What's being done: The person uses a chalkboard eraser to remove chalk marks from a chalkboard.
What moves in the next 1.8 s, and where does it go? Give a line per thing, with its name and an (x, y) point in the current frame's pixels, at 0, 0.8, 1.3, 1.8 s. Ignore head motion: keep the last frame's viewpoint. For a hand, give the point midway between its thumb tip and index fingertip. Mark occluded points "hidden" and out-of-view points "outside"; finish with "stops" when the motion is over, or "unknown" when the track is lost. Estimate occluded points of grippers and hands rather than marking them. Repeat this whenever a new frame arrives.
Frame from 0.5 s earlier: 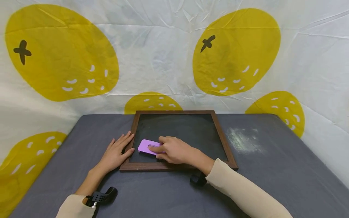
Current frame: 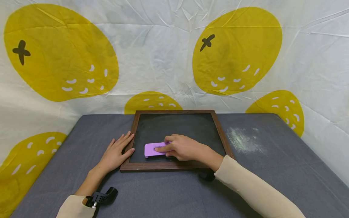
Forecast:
purple chalkboard eraser: (158, 150) (184, 148) (198, 149) (211, 153)
right hand: (164, 154) (191, 152) (206, 153) (220, 157)

